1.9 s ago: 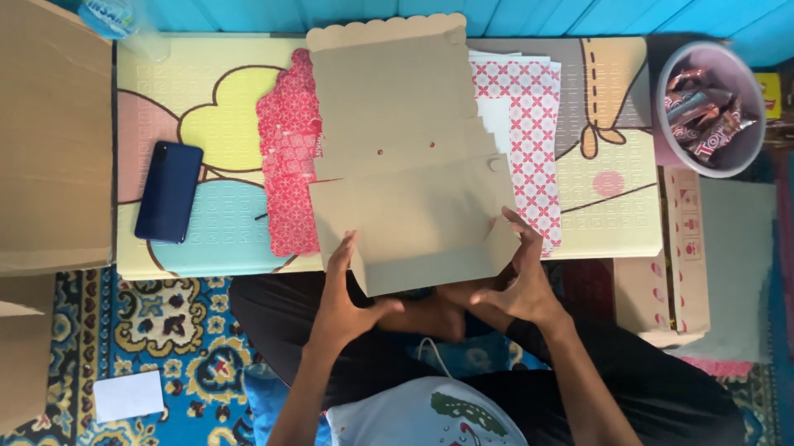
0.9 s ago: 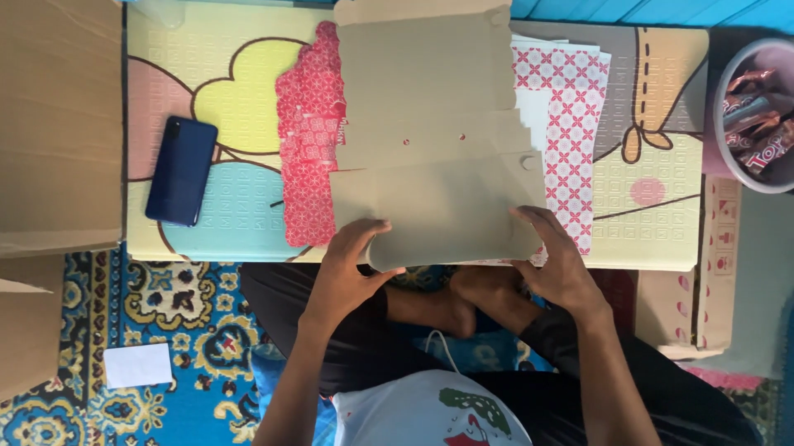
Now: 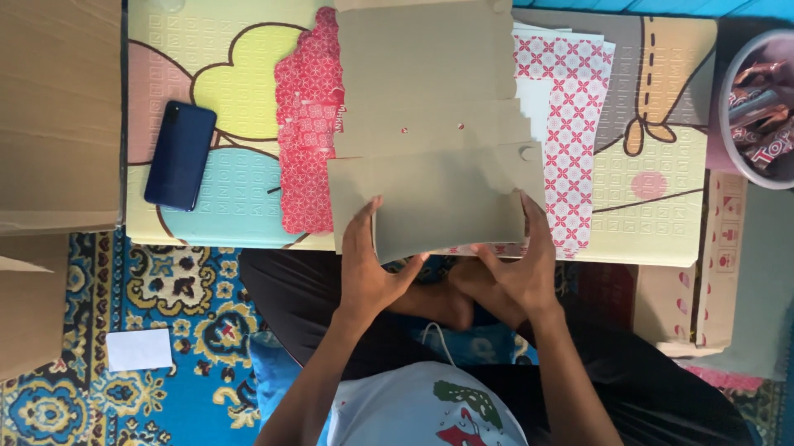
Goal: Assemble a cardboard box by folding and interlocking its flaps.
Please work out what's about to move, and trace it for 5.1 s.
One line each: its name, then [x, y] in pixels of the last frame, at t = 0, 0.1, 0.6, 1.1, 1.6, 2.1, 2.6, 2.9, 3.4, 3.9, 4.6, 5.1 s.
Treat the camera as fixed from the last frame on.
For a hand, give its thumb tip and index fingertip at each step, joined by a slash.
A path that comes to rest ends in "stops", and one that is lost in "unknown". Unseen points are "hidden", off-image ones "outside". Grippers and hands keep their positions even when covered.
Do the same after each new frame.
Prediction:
right hand: [472, 245]/[525, 194] [473, 248]/[522, 193] [478, 250]/[515, 193] [479, 242]/[512, 190] [589, 400]/[577, 362] [505, 366]/[497, 359] [484, 290]/[481, 291] [471, 266]/[472, 268] [473, 257]/[470, 260] [488, 280]/[490, 281] unknown

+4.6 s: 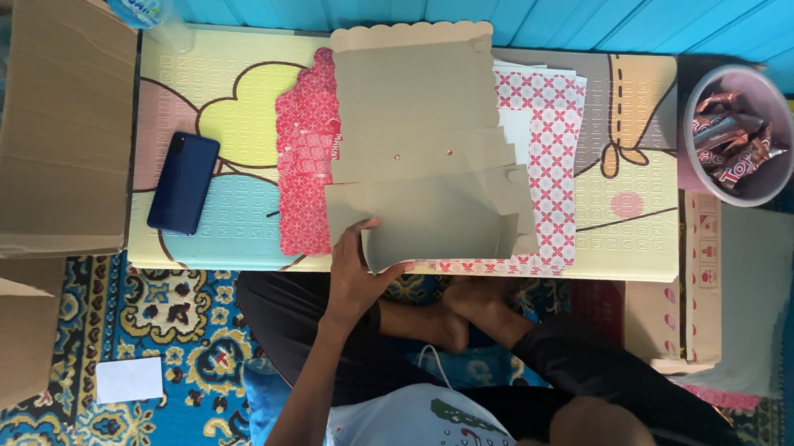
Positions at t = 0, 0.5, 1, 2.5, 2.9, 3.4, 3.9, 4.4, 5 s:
left hand: [413, 266]/[374, 220] [412, 269]/[376, 225] [412, 272]/[376, 223] [394, 270]/[381, 211] [393, 269]/[366, 205] [350, 261]/[330, 246] [362, 258]/[348, 242] [371, 253]/[367, 246] [373, 253]/[371, 245]

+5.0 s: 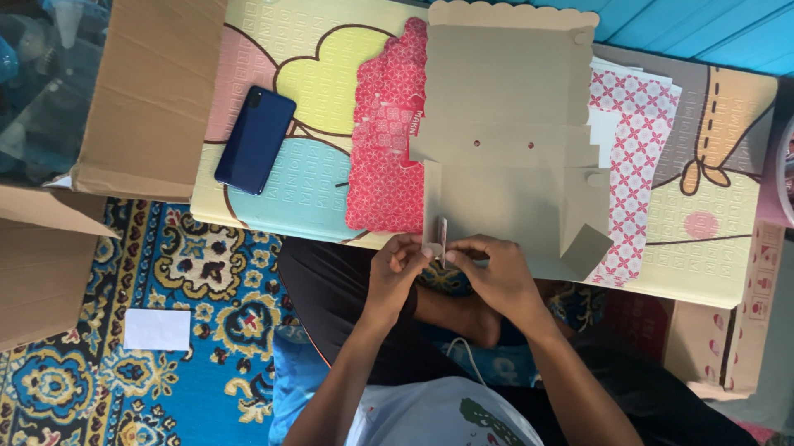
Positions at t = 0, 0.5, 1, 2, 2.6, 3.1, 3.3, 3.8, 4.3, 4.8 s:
left hand: [431, 247]/[425, 238] [431, 246]/[424, 238] [433, 249]/[425, 238] [437, 249]/[425, 235] [435, 249]/[424, 236] [435, 248]/[425, 239] [437, 247]/[426, 240] [435, 253]/[425, 244] [437, 260]/[429, 244] [441, 261]/[436, 244]

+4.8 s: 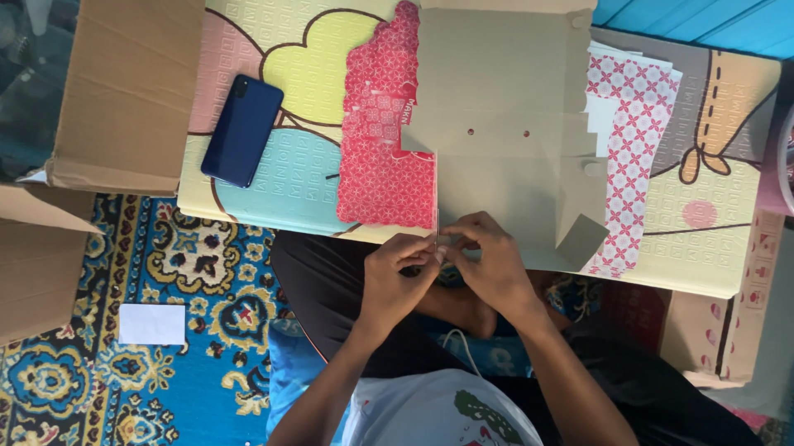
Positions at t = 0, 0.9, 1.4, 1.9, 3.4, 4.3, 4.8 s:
scalloped cardboard box blank: [499, 135] [495, 132] [494, 147] [504, 169] [511, 146] stops
left hand: [441, 257]/[436, 240] [433, 243]/[428, 204] [432, 250]/[414, 210] [445, 293]/[444, 258] [553, 271]/[545, 256] [556, 265]/[552, 249] [557, 265]/[553, 249]
right hand: [443, 245]/[441, 231] [481, 241]/[478, 225] [603, 288]/[603, 284] [617, 297]/[620, 292] [570, 272]/[557, 268] [566, 270]/[549, 274] [560, 269]/[548, 274]

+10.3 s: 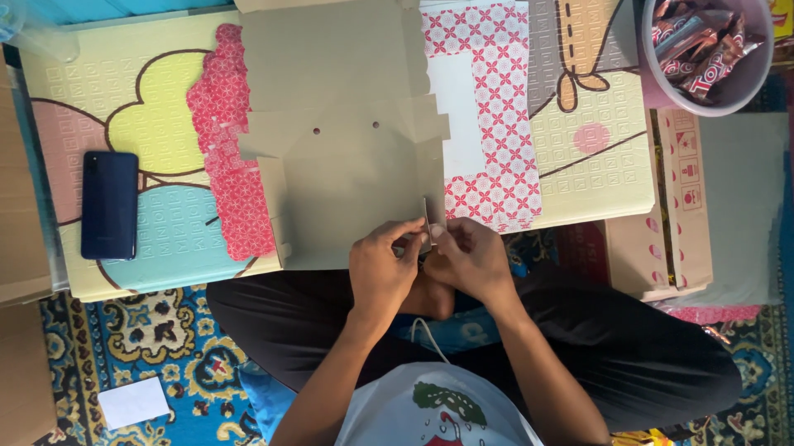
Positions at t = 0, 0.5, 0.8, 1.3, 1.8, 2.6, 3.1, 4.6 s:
scalloped cardboard box blank: [346, 130] [344, 131] [341, 132] [340, 132] [343, 130] [405, 146] [418, 136] [398, 127]
left hand: [423, 234]/[424, 218] [424, 236]/[423, 217] [423, 235]/[420, 215] [426, 237]/[425, 215] [374, 241]/[356, 214] [370, 261]/[341, 219] [366, 248]/[354, 205] [344, 223]/[328, 164]
right hand: [433, 230]/[435, 237] [439, 231]/[437, 236] [439, 234]/[432, 239] [437, 234]/[431, 235] [437, 234]/[452, 200] [501, 246]/[507, 192] [507, 235]/[508, 183] [488, 198]/[494, 136]

